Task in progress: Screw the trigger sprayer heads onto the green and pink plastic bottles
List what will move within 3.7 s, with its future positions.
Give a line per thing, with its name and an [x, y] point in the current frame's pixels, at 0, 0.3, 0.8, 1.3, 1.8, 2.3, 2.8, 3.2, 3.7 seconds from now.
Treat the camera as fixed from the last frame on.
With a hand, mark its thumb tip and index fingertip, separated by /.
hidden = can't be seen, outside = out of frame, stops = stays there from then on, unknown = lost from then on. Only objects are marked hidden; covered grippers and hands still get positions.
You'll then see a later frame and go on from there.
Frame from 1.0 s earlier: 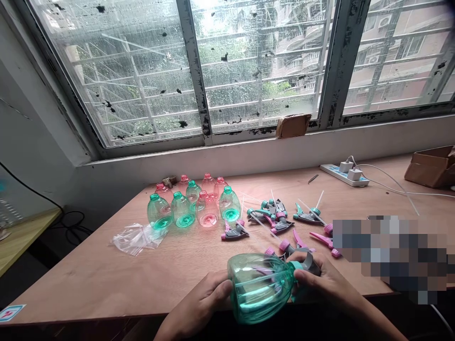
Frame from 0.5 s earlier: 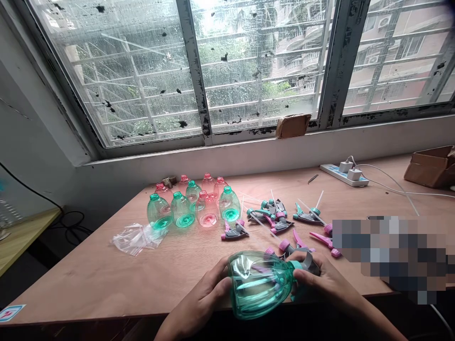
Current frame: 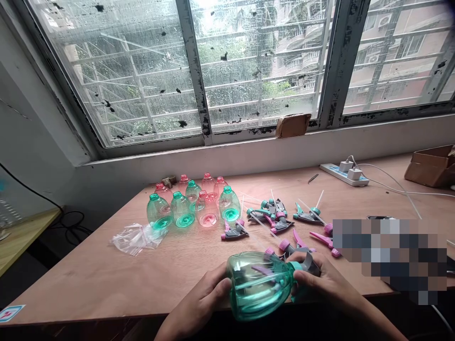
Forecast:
left hand: [234, 277]/[248, 265] [234, 278]/[247, 262] [234, 277]/[249, 265] [235, 278]/[247, 259] [232, 279]/[239, 252] [234, 278]/[254, 279] [233, 275]/[243, 254] stops

